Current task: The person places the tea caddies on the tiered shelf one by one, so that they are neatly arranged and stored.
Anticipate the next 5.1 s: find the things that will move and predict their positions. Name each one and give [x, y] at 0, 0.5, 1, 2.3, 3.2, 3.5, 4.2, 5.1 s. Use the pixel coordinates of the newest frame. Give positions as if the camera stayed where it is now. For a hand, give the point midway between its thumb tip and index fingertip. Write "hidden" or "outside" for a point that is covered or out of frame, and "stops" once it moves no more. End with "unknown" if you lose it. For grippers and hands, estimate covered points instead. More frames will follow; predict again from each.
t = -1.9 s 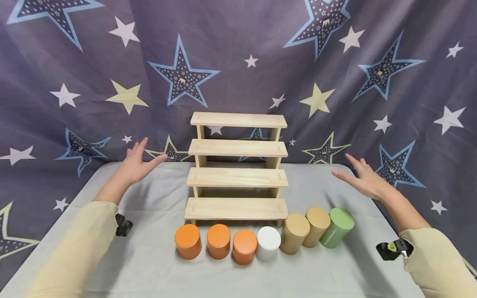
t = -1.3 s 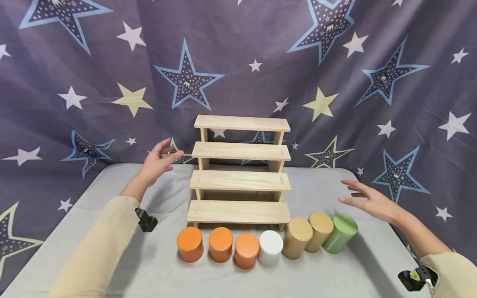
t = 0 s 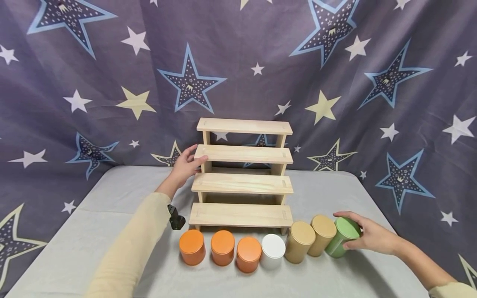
green tea caddy: [343, 238] [343, 235] [347, 216] [325, 171] [300, 155] [292, 152] [273, 146] [253, 144]
right hand: [332, 228] [336, 224] [341, 205] [321, 159] [296, 142] [288, 139] [269, 133] [248, 131]

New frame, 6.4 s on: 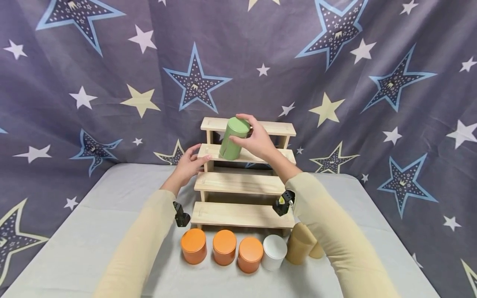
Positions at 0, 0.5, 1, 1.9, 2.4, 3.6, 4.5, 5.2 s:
green tea caddy: [234, 138] [226, 139] [224, 137] stops
right hand: [229, 126] [220, 126] [218, 124] [218, 123] [218, 122] [232, 129] [256, 141] [274, 157]

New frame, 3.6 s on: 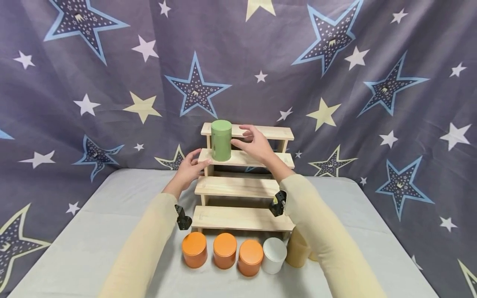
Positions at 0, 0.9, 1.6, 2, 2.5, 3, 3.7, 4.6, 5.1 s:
gold tea caddy: [315, 254] [315, 254] [315, 254] [315, 254] [315, 254] [315, 254] [315, 254] [331, 238] [329, 238]
right hand: [231, 134] [255, 145] [273, 161] [283, 174] [295, 192] [308, 210] [318, 227] [315, 232] [314, 230]

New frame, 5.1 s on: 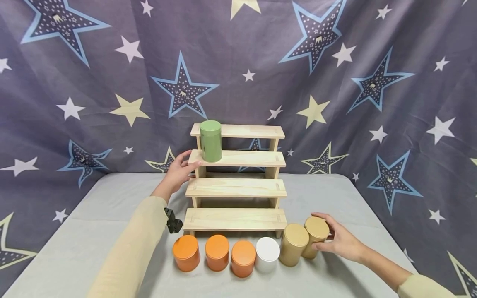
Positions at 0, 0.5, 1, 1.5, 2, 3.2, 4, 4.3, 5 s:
gold tea caddy: [315, 238] [315, 238] [316, 234] [319, 228] [318, 215] [311, 201] [306, 194] [304, 190] [305, 182]
right hand: [306, 228] [306, 229] [308, 224] [312, 217] [314, 204] [306, 189] [302, 182] [300, 178] [302, 170]

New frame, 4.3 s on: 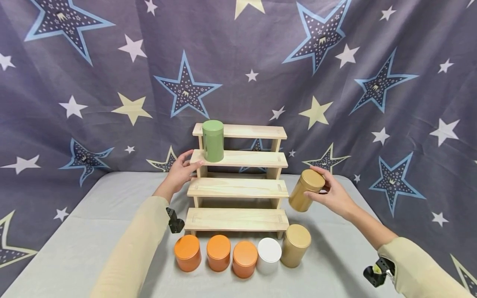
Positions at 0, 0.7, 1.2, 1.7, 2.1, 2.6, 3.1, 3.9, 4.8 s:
gold tea caddy: [306, 190] [308, 183] [305, 178] [301, 175] [297, 171] [293, 166] [287, 163] [279, 157] [271, 151]
right hand: [302, 179] [304, 171] [301, 166] [298, 162] [294, 158] [289, 154] [283, 151] [276, 145] [267, 138]

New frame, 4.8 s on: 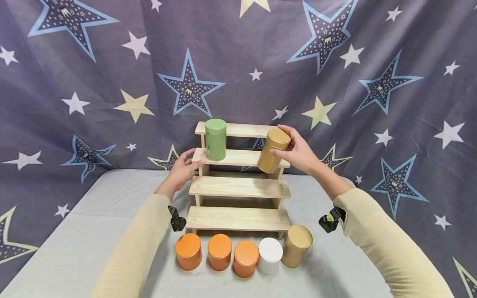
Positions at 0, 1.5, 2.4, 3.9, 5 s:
gold tea caddy: [274, 151] [254, 146] [245, 143] [239, 142] [239, 141]
right hand: [270, 138] [250, 134] [241, 131] [236, 131] [236, 132]

